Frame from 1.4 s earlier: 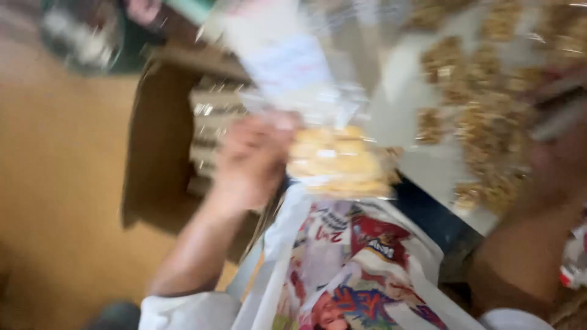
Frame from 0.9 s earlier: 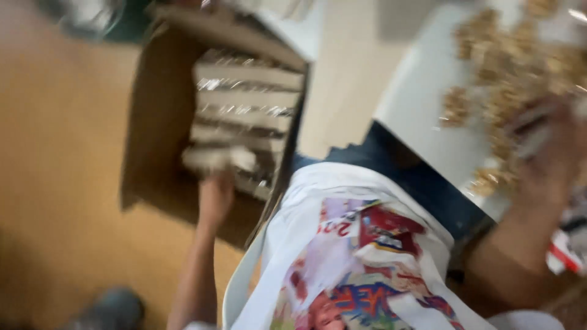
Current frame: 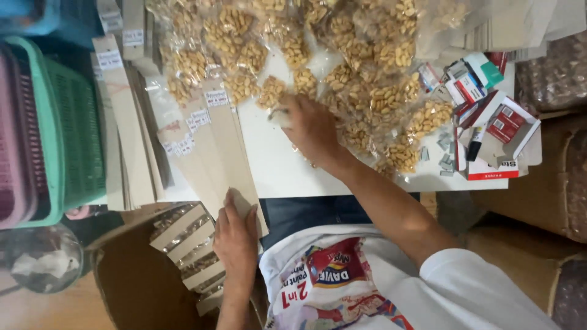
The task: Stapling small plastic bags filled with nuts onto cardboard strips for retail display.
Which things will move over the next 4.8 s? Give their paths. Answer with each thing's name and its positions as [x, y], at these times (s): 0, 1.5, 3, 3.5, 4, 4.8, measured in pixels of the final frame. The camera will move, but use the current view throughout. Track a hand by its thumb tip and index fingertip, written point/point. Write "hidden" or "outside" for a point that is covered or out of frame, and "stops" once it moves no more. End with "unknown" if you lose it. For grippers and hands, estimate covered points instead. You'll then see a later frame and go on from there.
labeled cardboard strip: [233, 156] [198, 90] [230, 76] [240, 79] [236, 85] [253, 64]
beige stapler: [283, 117] [283, 111] [278, 97] [287, 121] [285, 192] [293, 73]
small bag of nuts: [305, 84] [266, 154] [275, 152] [279, 165] hidden hidden
small bag of nuts: hidden hidden hidden hidden [264, 155] [289, 154]
left hand: [255, 206]/[230, 193] [242, 145]/[248, 134] [256, 138]/[257, 163] [264, 161]/[272, 162] [233, 136]/[253, 139] [285, 149]/[290, 155]
right hand: [283, 127]/[283, 102] [262, 128]/[265, 122] [257, 109]/[269, 100] [267, 129]/[274, 128] [262, 172]/[271, 172] [285, 68]/[288, 104]

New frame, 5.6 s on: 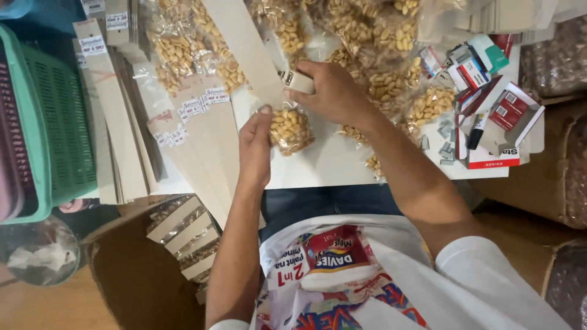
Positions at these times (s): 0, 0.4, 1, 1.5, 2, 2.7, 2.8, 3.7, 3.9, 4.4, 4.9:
labeled cardboard strip: [240, 37] [262, 42] [246, 46] [269, 56] [227, 69] [252, 72] [273, 79] [274, 69] [275, 71] [314, 92] [281, 71]
beige stapler: [298, 82] [301, 45] [294, 148] [311, 51] [344, 29] [290, 43] [295, 42] [309, 68] [316, 40] [351, 59] [353, 66]
small bag of nuts: hidden hidden [274, 125] [295, 132] [280, 128] hidden hidden hidden hidden hidden hidden
small bag of nuts: hidden hidden hidden hidden hidden [286, 122] [295, 131] hidden hidden hidden hidden
small bag of nuts: hidden hidden hidden hidden hidden hidden hidden [297, 111] [298, 116] [319, 125] [296, 113]
left hand: [269, 111]/[278, 119] [288, 122]/[297, 113] [243, 101]/[268, 94] [277, 119]/[288, 133] [251, 114]/[242, 107] [262, 109]/[277, 127] [277, 118]/[286, 137] [275, 102]/[288, 111] [272, 102]/[278, 127] [293, 115]/[305, 115] [276, 97]/[269, 86]
right hand: [284, 93]/[291, 84] [289, 28]/[286, 75] [276, 126]/[281, 127] [288, 41]/[276, 45] [340, 49]/[342, 22] [268, 31]/[257, 49] [280, 30]/[267, 54] [291, 72]/[302, 68] [300, 31]/[293, 56] [338, 50]/[331, 78] [339, 101]/[331, 68]

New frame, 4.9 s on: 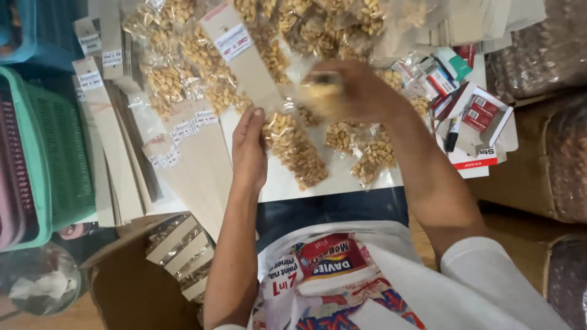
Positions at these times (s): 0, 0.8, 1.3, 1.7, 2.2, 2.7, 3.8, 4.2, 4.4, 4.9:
labeled cardboard strip: [263, 92] [267, 98] [258, 100] [259, 106] [270, 108] [280, 112] [252, 114] [251, 112] [251, 114] [261, 111]
beige stapler: [325, 82] [282, 46] [284, 68] [261, 43] [282, 62] [346, 62] [290, 54] [291, 52] [292, 54] [297, 48]
small bag of nuts: [319, 99] [285, 125] hidden hidden hidden hidden hidden hidden hidden hidden
small bag of nuts: hidden hidden [266, 113] [272, 125] [284, 127] [286, 143] [265, 137] [265, 136] [265, 137] [277, 133]
strip of staples: hidden hidden hidden hidden hidden hidden hidden [424, 145] [428, 143] [302, 97]
left hand: [258, 115]/[254, 106] [259, 117]/[269, 131] [226, 109]/[246, 94] [249, 114]/[250, 141] [258, 108]/[267, 127] [275, 122]/[271, 138] [245, 116]/[252, 121] [243, 116]/[251, 123] [245, 116]/[254, 122] [247, 119]/[254, 129]
right hand: [316, 114]/[305, 86] [262, 45]/[265, 59] [267, 82]/[269, 76] [243, 30]/[233, 61] [262, 60]/[283, 18] [429, 28]/[356, 39] [410, 153]/[412, 150] [427, 151]/[423, 141] [427, 153]/[424, 142] [306, 107]/[301, 95]

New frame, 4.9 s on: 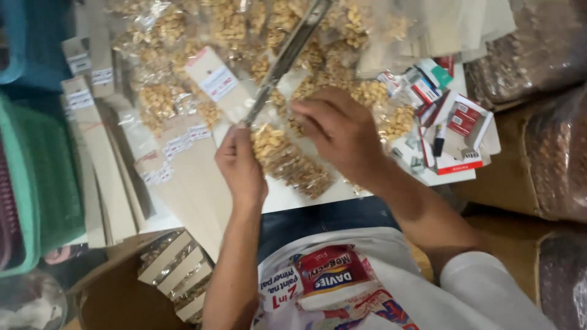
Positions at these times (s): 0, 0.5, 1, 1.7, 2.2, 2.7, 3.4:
labeled cardboard strip: [252, 121] [257, 119] [253, 120] [278, 123] [261, 113] [259, 117] [266, 133]
beige stapler: [286, 60] [288, 58] [281, 62] [276, 52] [337, 38] [275, 70] [337, 76]
small bag of nuts: [269, 142] [268, 138] [267, 133] [266, 125] [265, 119] hidden hidden
small bag of nuts: hidden hidden hidden hidden hidden [260, 115] [282, 164]
left hand: [239, 130]/[246, 139] [249, 121]/[262, 142] [240, 122]/[241, 150] [263, 120]/[272, 138] [241, 105]/[243, 126] [236, 104]/[253, 108] [253, 143]/[263, 152]
right hand: [297, 116]/[292, 104] [255, 107]/[247, 103] outside/[306, 3] [263, 39]/[263, 73] [343, 49]/[341, 20] [258, 86]/[263, 84] [312, 81]/[317, 89]

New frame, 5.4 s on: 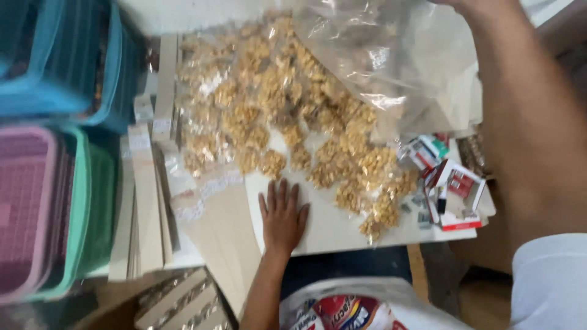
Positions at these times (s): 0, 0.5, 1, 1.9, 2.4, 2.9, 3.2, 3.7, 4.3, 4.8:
labeled cardboard strip: [234, 234] [234, 234] [234, 234] [234, 234] [234, 234] [234, 234] [234, 234] [234, 234] [237, 233] [158, 137]
beige stapler: hidden hidden hidden hidden hidden [320, 35] [312, 50] [320, 110] [330, 186] [330, 185]
large clear plastic bag: hidden hidden outside [527, 139] [489, 138] stops
small bag of nuts: hidden hidden hidden hidden hidden hidden hidden hidden [321, 196] [300, 222]
left hand: [309, 203]/[298, 184] [304, 204]/[295, 185] [304, 202]/[294, 184] [303, 201]/[294, 184] [303, 201]/[287, 176] [305, 199]/[285, 175] [304, 201]/[283, 176] [290, 209]/[277, 185] [245, 276]/[227, 268] [239, 227]/[246, 237]

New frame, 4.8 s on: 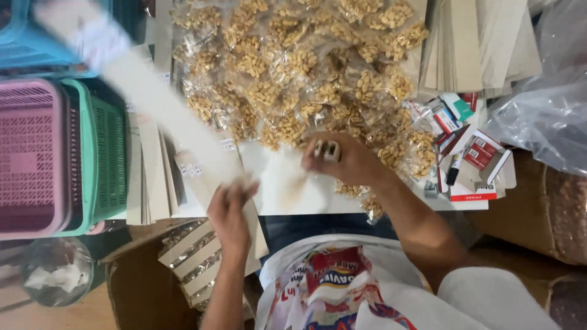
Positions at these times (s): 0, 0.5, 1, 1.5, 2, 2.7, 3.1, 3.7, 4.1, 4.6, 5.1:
labeled cardboard strip: [151, 96] [236, 64] [238, 61] [283, 68] [229, 59] [264, 59] [264, 51] [240, 60] [239, 54] [199, 62] [236, 60]
beige stapler: [327, 151] [318, 120] [310, 94] [320, 94] [347, 98] [307, 107] [307, 66] [316, 95] [295, 77] [316, 60] [286, 99]
small bag of nuts: [293, 188] [290, 156] [289, 141] [304, 147] [284, 140] hidden hidden hidden hidden hidden hidden
small bag of nuts: hidden hidden hidden hidden hidden hidden hidden [316, 119] [283, 133] [273, 145] hidden
left hand: [235, 189]/[242, 199] [281, 139]/[285, 127] [275, 129]/[279, 139] [291, 143]/[279, 135] [269, 123]/[271, 136] [280, 125]/[290, 130] [282, 126]/[292, 133] [264, 121]/[261, 118] [266, 119]/[267, 142] [254, 135]/[246, 149] [248, 111]/[262, 113]
right hand: [313, 162]/[307, 157] [303, 134]/[299, 119] [289, 103]/[291, 100] [313, 91]/[301, 94] [341, 101]/[356, 77] [296, 121]/[299, 103] [297, 58]/[288, 89] [293, 108]/[296, 107] [277, 80]/[277, 83] [301, 64]/[316, 56] [274, 108]/[275, 97]

